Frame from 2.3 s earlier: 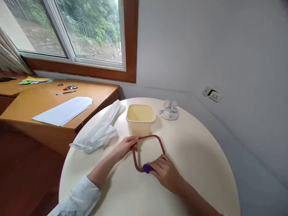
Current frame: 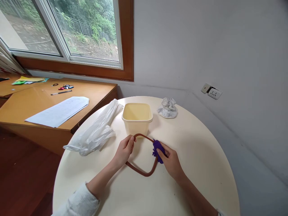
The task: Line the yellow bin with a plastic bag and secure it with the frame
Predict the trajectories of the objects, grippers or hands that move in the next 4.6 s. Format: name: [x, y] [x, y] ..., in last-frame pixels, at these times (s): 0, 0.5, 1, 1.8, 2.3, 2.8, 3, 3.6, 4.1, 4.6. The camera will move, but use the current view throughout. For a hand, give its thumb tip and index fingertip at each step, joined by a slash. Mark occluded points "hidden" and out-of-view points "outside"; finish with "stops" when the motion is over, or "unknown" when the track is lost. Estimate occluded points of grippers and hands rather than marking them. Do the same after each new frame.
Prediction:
brown square frame: [141, 155] [142, 148] [142, 148] [143, 148] [146, 151] [176, 136] [185, 137] [185, 139] stops
purple cloth: [158, 151] [164, 152] [183, 132] [182, 139] [184, 140] stops
left hand: [134, 136]/[135, 143] [129, 134]/[132, 141] [130, 135]/[132, 140] [132, 135]/[134, 139] [136, 138]/[139, 140] [138, 139]/[141, 141] [139, 140]/[142, 143] [139, 141]/[142, 143] [140, 141]/[142, 145] [136, 145]/[138, 151]
right hand: [158, 149]/[156, 141] [164, 148]/[160, 147] [187, 129]/[181, 127] [186, 135]/[184, 128] [163, 144]/[161, 136] [190, 134]/[189, 128] [199, 138]/[197, 133] [198, 139]/[195, 137] [199, 139]/[197, 137] [199, 141]/[196, 139]

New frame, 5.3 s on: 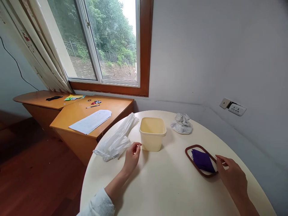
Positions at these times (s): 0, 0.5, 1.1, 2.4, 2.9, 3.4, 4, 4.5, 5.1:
yellow bin: [153, 133] [153, 133] [157, 131] [159, 133] [160, 135] [161, 138] [162, 141] stops
large white plastic bag: [116, 140] [116, 140] [116, 140] [116, 140] [116, 140] [116, 140] [119, 143] [136, 158] [144, 174]
left hand: [140, 145]/[142, 146] [143, 150]/[143, 139] [142, 145]/[142, 136] [151, 148]/[149, 140] [152, 149]/[151, 145] [134, 137]/[137, 130] [113, 142]/[124, 134] [130, 164]/[138, 163] [149, 199]/[157, 169]
right hand: [218, 160]/[215, 157] [171, 153]/[166, 150] [167, 152]/[165, 142] [164, 151]/[167, 143] [166, 153]/[171, 146] [168, 155]/[173, 147] [169, 155]/[174, 148] [177, 157]/[180, 157] [158, 200]/[155, 167]

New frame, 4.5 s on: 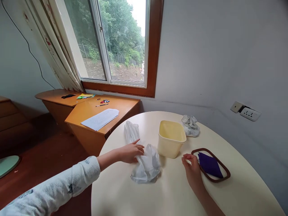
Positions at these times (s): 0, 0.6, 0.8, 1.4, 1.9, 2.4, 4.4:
large white plastic bag: [142, 156] [150, 172] [150, 172] [160, 165] [172, 174] [200, 154] [180, 119]
left hand: [137, 161]/[144, 160] [154, 195]/[162, 167] [154, 197]/[159, 163] [150, 164]/[154, 164] [163, 187]/[162, 183] [149, 144]/[152, 143] [170, 108]/[166, 106]
right hand: [183, 158]/[186, 158] [163, 196]/[161, 165] [167, 192]/[161, 172] [172, 191]/[164, 188] [170, 175]/[164, 160] unknown

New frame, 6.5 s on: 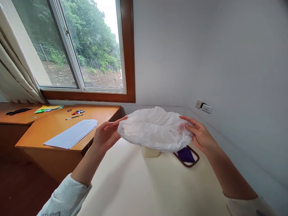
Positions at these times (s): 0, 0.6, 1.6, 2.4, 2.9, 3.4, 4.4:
large white plastic bag: [154, 130] [152, 142] [145, 147] [149, 141] [149, 145] [148, 149] [148, 148]
left hand: [115, 122]/[125, 117] [114, 146]/[124, 137] [142, 133]/[138, 128] [138, 121]/[135, 125] [139, 133]/[137, 134] unknown
right hand: [184, 124]/[180, 117] [186, 144]/[182, 138] [164, 140]/[162, 131] unknown

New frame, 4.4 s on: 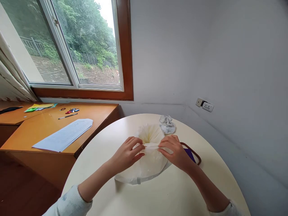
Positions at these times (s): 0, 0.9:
left hand: [142, 153]/[145, 149] [146, 155]/[141, 133]
right hand: [160, 149]/[158, 149] [151, 155]/[158, 134]

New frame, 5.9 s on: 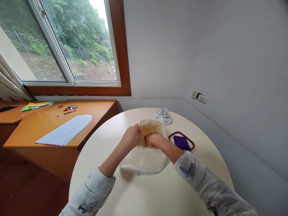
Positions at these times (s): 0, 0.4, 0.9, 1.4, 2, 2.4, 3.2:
yellow bin: [150, 139] [145, 139] [145, 136] [145, 135] [146, 136] [146, 137] [144, 134]
large white plastic bag: [145, 151] [145, 151] [144, 147] [142, 147] [144, 145] [145, 146] [144, 141]
left hand: [138, 130]/[139, 134] [136, 128]/[134, 132] [138, 137]/[130, 117] [145, 143]/[129, 123] [143, 150]/[133, 128] [142, 151]/[139, 137] [135, 143]/[130, 129]
right hand: [141, 139]/[142, 138] [154, 124]/[149, 118] [152, 143]/[160, 117] [148, 142]/[159, 120] [151, 148]/[160, 127] [152, 154]/[157, 133] [171, 142]/[172, 142]

